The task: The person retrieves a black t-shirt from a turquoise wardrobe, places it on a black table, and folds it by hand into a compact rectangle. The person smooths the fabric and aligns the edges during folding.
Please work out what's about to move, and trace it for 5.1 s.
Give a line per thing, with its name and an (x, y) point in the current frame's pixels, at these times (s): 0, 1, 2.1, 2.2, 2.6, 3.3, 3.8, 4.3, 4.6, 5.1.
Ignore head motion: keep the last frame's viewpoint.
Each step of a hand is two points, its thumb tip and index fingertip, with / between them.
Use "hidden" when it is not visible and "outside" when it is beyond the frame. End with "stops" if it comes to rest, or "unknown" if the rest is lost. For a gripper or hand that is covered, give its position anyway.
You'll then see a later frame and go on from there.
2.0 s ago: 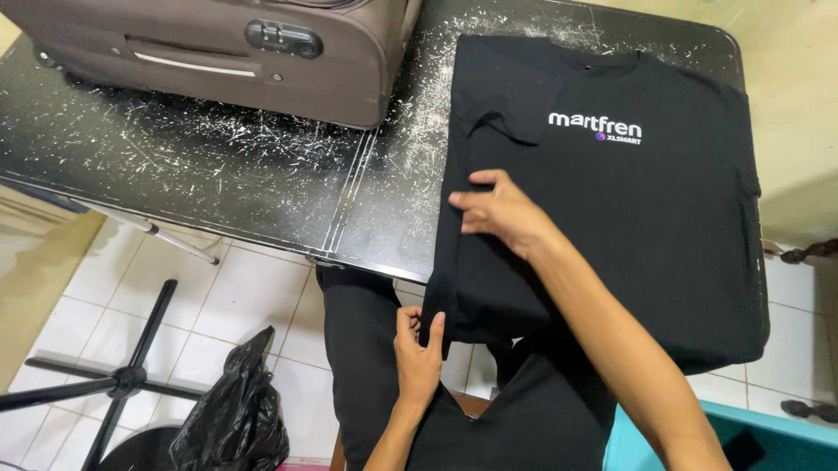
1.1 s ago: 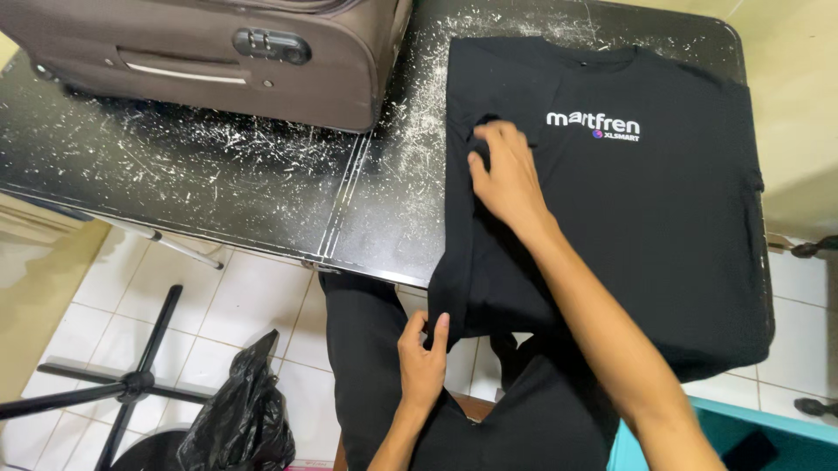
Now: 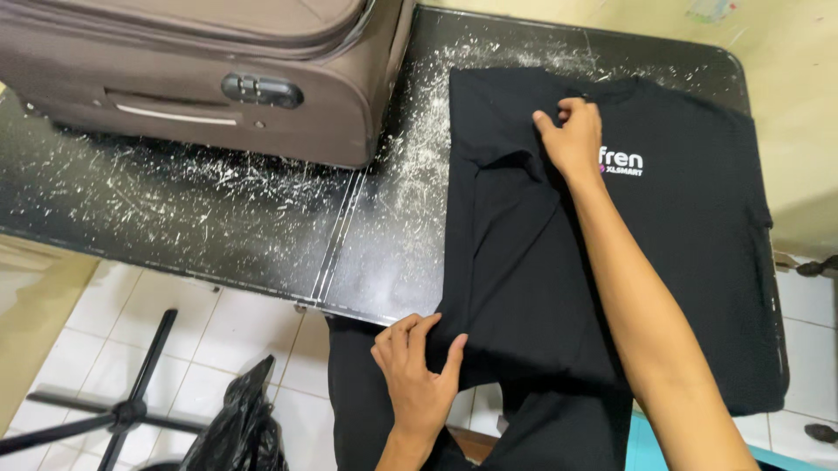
black t-shirt with white logo: (613, 235) (604, 224) (599, 231) (600, 233) (595, 231) (599, 243) (600, 233) (592, 227) (593, 243) (602, 246)
left hand: (462, 341)/(436, 318) (454, 319)/(430, 314) (440, 349)/(431, 346) (441, 354)/(429, 354) (414, 369)/(402, 362) (458, 284)/(437, 251) (465, 283)/(430, 242) (416, 373)/(421, 350) (381, 342)/(386, 331) (442, 250)/(419, 231)
right hand: (539, 114)/(563, 102) (484, 154)/(464, 129) (454, 175)/(447, 146) (454, 177)/(449, 144) (451, 177)/(448, 142) (464, 171)/(464, 142) (431, 159)/(453, 122) (412, 300)/(401, 252) (410, 393)/(391, 342) (542, 319)/(535, 278)

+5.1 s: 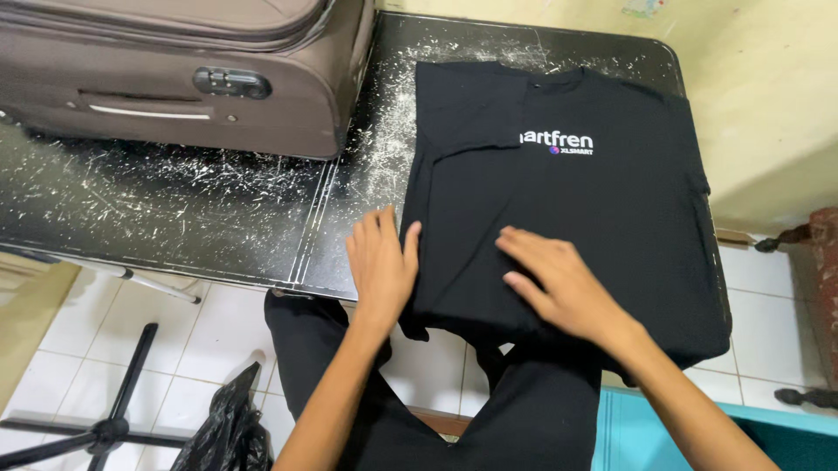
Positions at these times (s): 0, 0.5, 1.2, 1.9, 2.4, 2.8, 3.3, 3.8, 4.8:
left hand: (417, 226)/(395, 211) (412, 204)/(395, 211) (441, 230)/(409, 210) (609, 269)/(599, 225) (597, 257)/(594, 224) (603, 150)/(578, 158) (597, 142)/(579, 138) (598, 122)/(571, 135) (616, 123)/(588, 99)
right hand: (511, 283)/(503, 245) (554, 290)/(557, 253) (710, 295)/(713, 282) (731, 172)/(751, 166) (616, 185)/(617, 154) (609, 181)/(620, 153) (615, 162)/(629, 145) (617, 157)/(622, 158) (622, 158)/(631, 142)

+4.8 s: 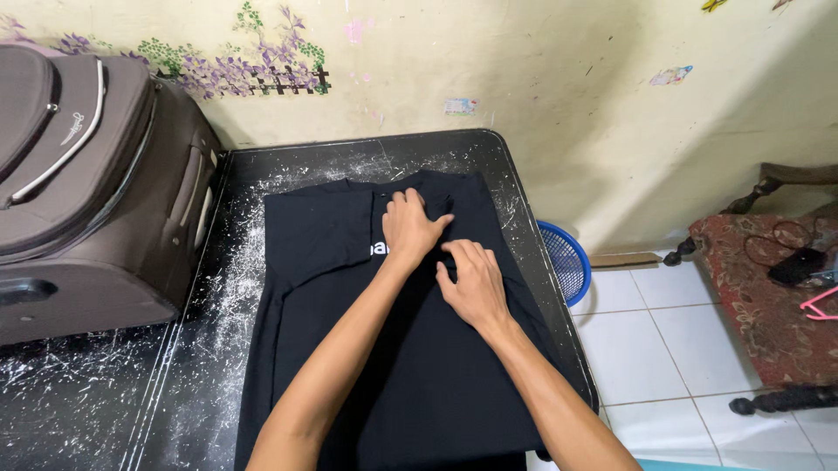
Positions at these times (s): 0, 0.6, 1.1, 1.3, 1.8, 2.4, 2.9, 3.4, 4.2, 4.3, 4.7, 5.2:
left hand: (448, 219)/(419, 204) (383, 209)/(359, 199) (435, 203)/(428, 197) (434, 190)/(430, 188) (425, 197)/(397, 195) (412, 197)/(398, 184) (416, 243)/(401, 209) (419, 246)/(395, 210) (396, 233)/(377, 231) (396, 235)/(380, 232) (387, 229)/(380, 230) (377, 212)/(377, 201)
right hand: (441, 265)/(445, 248) (443, 257)/(450, 257) (446, 259)/(453, 263) (446, 258)/(452, 262) (442, 264)/(446, 254) (440, 269)/(440, 255) (449, 258)/(455, 231) (461, 213)/(479, 182) (427, 262)/(439, 224) (420, 263)/(430, 227) (415, 263)/(425, 226) (411, 275)/(419, 240)

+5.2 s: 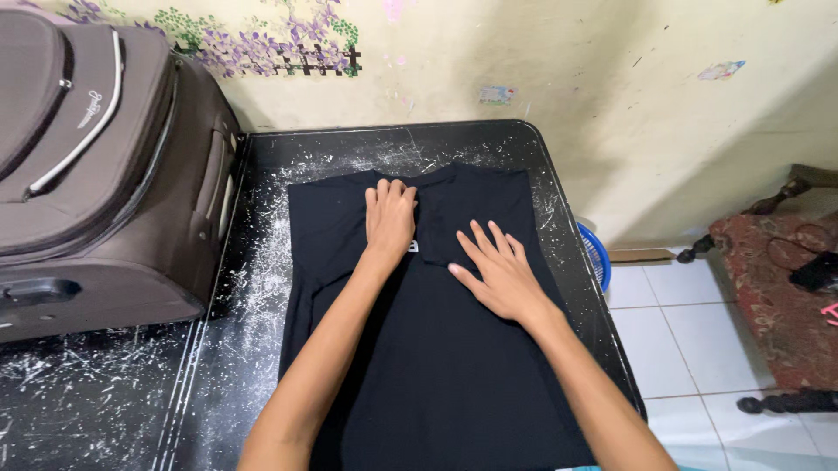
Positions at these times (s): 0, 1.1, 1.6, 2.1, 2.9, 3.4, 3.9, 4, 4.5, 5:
left hand: (414, 202)/(413, 191) (419, 257)/(426, 249) (439, 296)/(439, 268) (549, 345)/(546, 317) (550, 298)/(541, 283) (543, 268)/(513, 249) (524, 290)/(533, 265) (526, 280)/(535, 261) (549, 258)/(531, 214) (549, 255)/(529, 221)
right hand: (454, 272)/(462, 234) (608, 444)/(626, 419) (619, 449)/(631, 438) (624, 453)/(627, 444) outside/(581, 465) outside/(566, 468) outside outside outside outside/(592, 457)

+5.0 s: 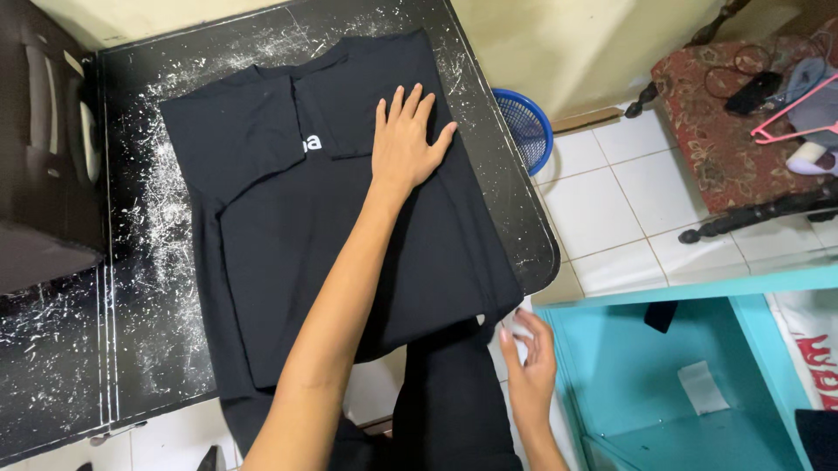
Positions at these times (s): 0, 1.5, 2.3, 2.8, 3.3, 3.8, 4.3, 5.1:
black t-shirt with white logo: (338, 207) (337, 205) (333, 208) (340, 206) (340, 209) (334, 209) (306, 246) (312, 243)
left hand: (453, 126)/(428, 93) (438, 124)/(428, 85) (437, 123)/(426, 85) (436, 122)/(423, 84) (436, 123)/(424, 86) (424, 150)/(404, 119) (233, 328)/(188, 292) (203, 359)/(160, 330)
right hand: (505, 334)/(520, 314) (439, 251)/(451, 197) (507, 335)/(530, 305) (494, 341)/(500, 314) (507, 352)/(510, 347) (522, 347)/(534, 327) (415, 351)/(428, 303) (288, 309)/(275, 256)

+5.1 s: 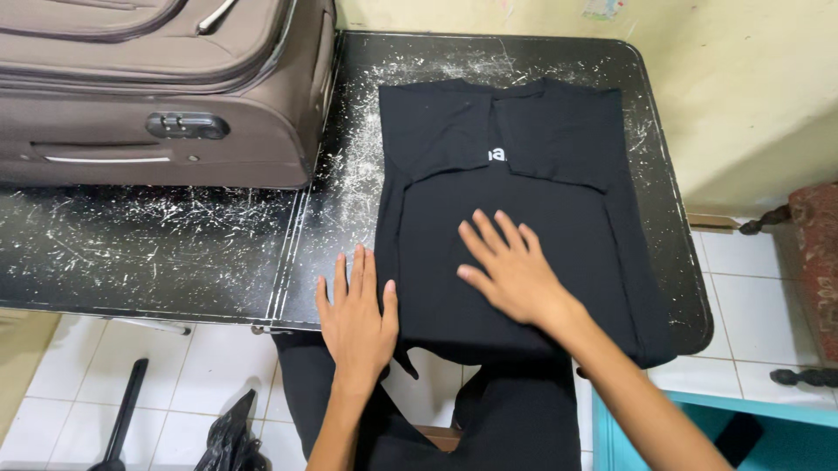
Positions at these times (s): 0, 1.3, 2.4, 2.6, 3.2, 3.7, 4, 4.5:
black t-shirt with white logo: (513, 222) (507, 219) (505, 221) (507, 218) (503, 220) (505, 217) (505, 212) (499, 212)
left hand: (391, 285)/(365, 249) (402, 356)/(398, 362) (404, 396)/(379, 383) (405, 385)/(372, 372) (370, 279)/(372, 259) (391, 272)/(373, 240) (390, 271)/(372, 238) (383, 270)/(366, 237)
right hand: (465, 271)/(466, 225) (398, 202)/(410, 197) (378, 229)/(377, 198) (380, 228)/(380, 196) (383, 221)/(387, 186) (381, 196)/(387, 161) (389, 194)/(393, 156) (586, 163)/(618, 135)

